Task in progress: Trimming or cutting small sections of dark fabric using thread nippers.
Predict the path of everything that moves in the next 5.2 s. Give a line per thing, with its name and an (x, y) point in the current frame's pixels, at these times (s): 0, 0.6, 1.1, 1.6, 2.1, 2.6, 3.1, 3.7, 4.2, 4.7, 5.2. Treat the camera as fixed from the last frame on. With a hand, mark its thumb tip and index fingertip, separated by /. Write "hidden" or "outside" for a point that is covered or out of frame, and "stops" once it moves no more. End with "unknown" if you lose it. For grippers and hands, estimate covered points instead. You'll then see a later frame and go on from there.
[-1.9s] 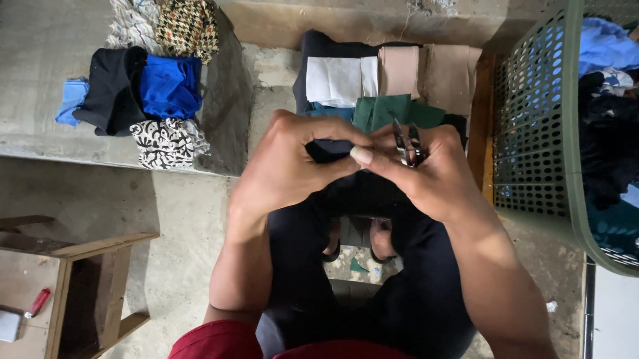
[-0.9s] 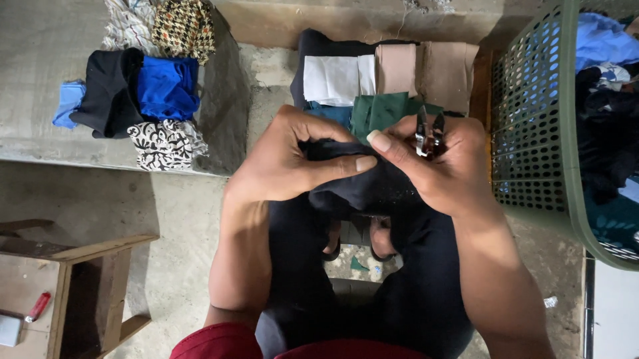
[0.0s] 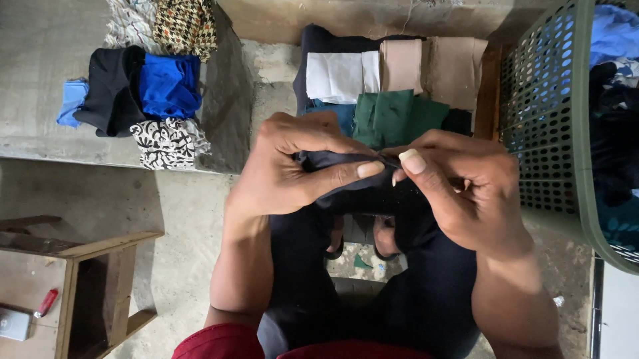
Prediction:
dark fabric piece: (349, 182) (349, 185) (352, 185) (362, 182) (371, 178) (362, 163) (370, 182) (364, 183) (352, 179) stops
thread nippers: (424, 170) (429, 175) (430, 174) (453, 159) (482, 164) (456, 169) (456, 174) (459, 166) (437, 183) stops
left hand: (376, 172)/(378, 159) (381, 173)/(382, 163) (381, 171)/(383, 160) (377, 162)/(370, 162) (362, 150)/(321, 165) (382, 175)/(322, 166) (391, 197)/(332, 176) (393, 202)/(335, 176) (381, 200)/(311, 164) (382, 198)/(310, 168) (384, 197)/(312, 169)
right hand: (405, 159)/(397, 180) (399, 160)/(398, 184) (405, 157)/(404, 188) (390, 169)/(403, 168) (412, 163)/(427, 159) (398, 185)/(400, 145) (395, 169)/(401, 176) (409, 154)/(399, 141) (411, 183)/(392, 171) (405, 183)/(391, 178) (404, 183)/(391, 182)

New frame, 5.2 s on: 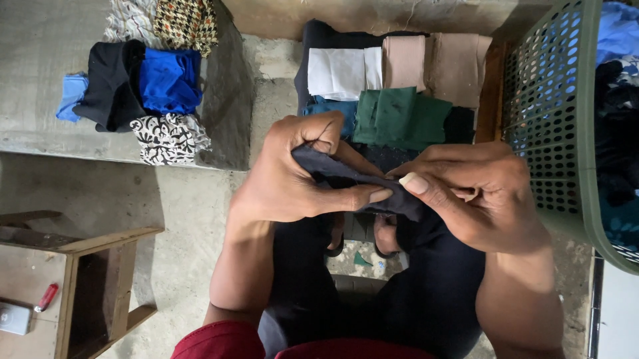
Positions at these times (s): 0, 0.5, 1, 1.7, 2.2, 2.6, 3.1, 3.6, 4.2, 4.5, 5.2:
left hand: (388, 195)/(315, 167) (388, 195)/(315, 167) (389, 195)/(317, 165) (393, 191)/(325, 171) (391, 190)/(335, 175) (392, 192)/(328, 170) (393, 191)/(340, 174) (392, 190)/(323, 162) stops
right hand: (408, 182)/(394, 181) (405, 182)/(394, 178) (401, 178)/(392, 175) (400, 173)/(391, 173) (396, 173)/(389, 172) (400, 174)/(386, 170) (395, 170)/(391, 172) (386, 171)/(377, 161) (389, 163)/(383, 160) (390, 166)/(385, 168) (390, 160)/(383, 156)

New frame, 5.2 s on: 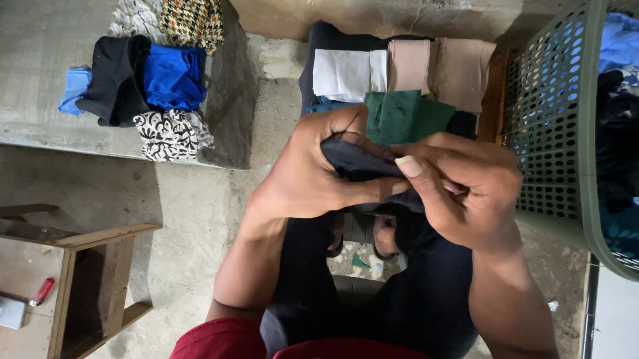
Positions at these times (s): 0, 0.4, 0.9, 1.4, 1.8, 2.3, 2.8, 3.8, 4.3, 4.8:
dark fabric piece: (365, 167) (365, 162) (371, 161) (371, 153) (389, 153) (397, 177) (396, 140) (371, 160) (376, 170) (378, 173)
thread nippers: (441, 183) (438, 168) (440, 163) (459, 153) (482, 150) (503, 147) (500, 137) (494, 141) (423, 138) (418, 136)
left hand: (404, 185)/(335, 157) (389, 183)/(345, 156) (397, 178)/(360, 156) (391, 177)/(354, 149) (370, 118)/(308, 132) (411, 160)/(406, 143) (383, 107)/(381, 122) (402, 148)/(400, 149) (391, 134)/(365, 163) (394, 137)/(354, 171)
right hand: (402, 159)/(395, 155) (380, 173)/(389, 147) (395, 146)/(398, 153) (415, 132)/(423, 149) (437, 121)/(441, 131) (457, 120)/(457, 132) (457, 106)/(458, 120) (450, 110)/(441, 124) (438, 141)/(421, 157) (428, 140)/(410, 133)

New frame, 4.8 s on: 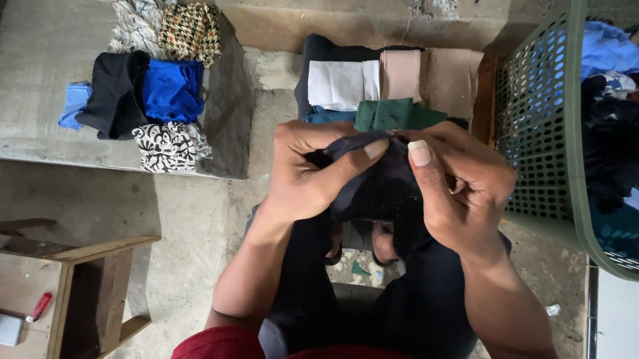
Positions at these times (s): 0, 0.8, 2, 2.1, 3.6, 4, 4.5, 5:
dark fabric piece: (367, 177) (366, 174) (370, 163) (373, 166) (376, 170) (373, 166) (370, 174) (377, 176)
thread nippers: (404, 142) (422, 142) (460, 156) (467, 156) (444, 164) (423, 159) (462, 177) (484, 175)
left hand: (381, 143)/(344, 176) (376, 139)/(337, 175) (350, 112)/(319, 138) (367, 136)/(322, 136) (391, 153)/(358, 173) (397, 166)/(381, 179) (386, 163)/(373, 169) (385, 152)/(376, 146)
right hand: (414, 145)/(397, 139) (434, 140)/(410, 133) (404, 151)/(418, 148) (410, 150)/(424, 147) (453, 148)/(412, 134) (428, 157)/(412, 163) (403, 199)/(414, 168) (409, 172)/(424, 159)

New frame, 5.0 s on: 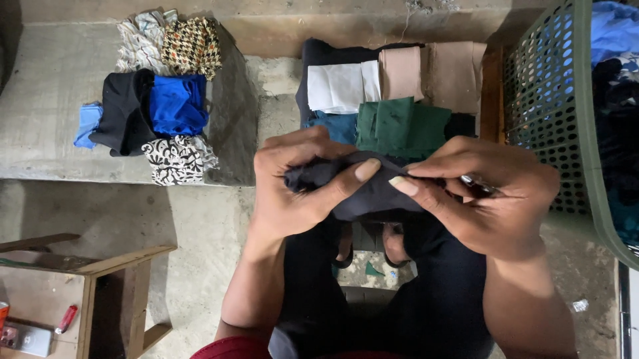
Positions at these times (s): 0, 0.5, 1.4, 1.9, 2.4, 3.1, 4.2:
thread nippers: (477, 183) (482, 187) (472, 171) (418, 175) (467, 181) (468, 166) (404, 174)
left hand: (373, 165)/(364, 160) (386, 178)/(380, 161) (364, 161)/(354, 162) (368, 175)/(362, 168) (350, 154)/(345, 151) (371, 162)/(349, 190) (367, 170)/(362, 171)
right hand: (401, 183)/(414, 169) (407, 176)/(421, 169) (427, 168)/(417, 160) (431, 174)/(396, 157) (411, 178)/(416, 175) (417, 166)/(418, 177) (416, 182)/(391, 158)

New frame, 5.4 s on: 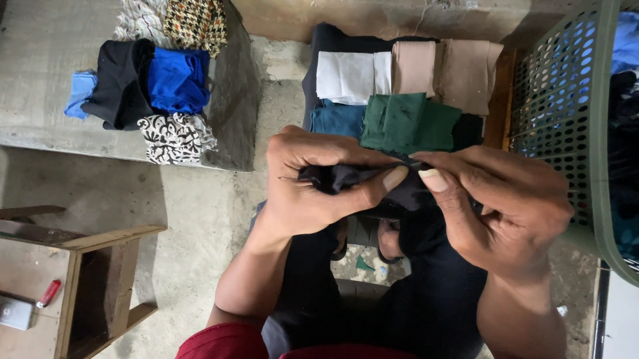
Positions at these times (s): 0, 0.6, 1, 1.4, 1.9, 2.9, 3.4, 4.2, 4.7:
thread nippers: (419, 165) (417, 164) (418, 165) (416, 166) (415, 166) (415, 172) stops
left hand: (399, 176)/(396, 171) (400, 172)/(397, 167) (401, 175)/(398, 169) (404, 172)/(399, 169) (403, 176)/(400, 170) (404, 182)/(401, 174) (398, 182)/(385, 195) (402, 186)/(399, 194) (399, 179)/(383, 198)
right hand: (426, 172)/(422, 161) (425, 172)/(420, 155) (428, 167)/(418, 159) (425, 170)/(417, 154) (425, 170)/(417, 159) (424, 175)/(417, 166) (421, 178)/(408, 162) (422, 179)/(415, 173) (425, 181)/(407, 168)

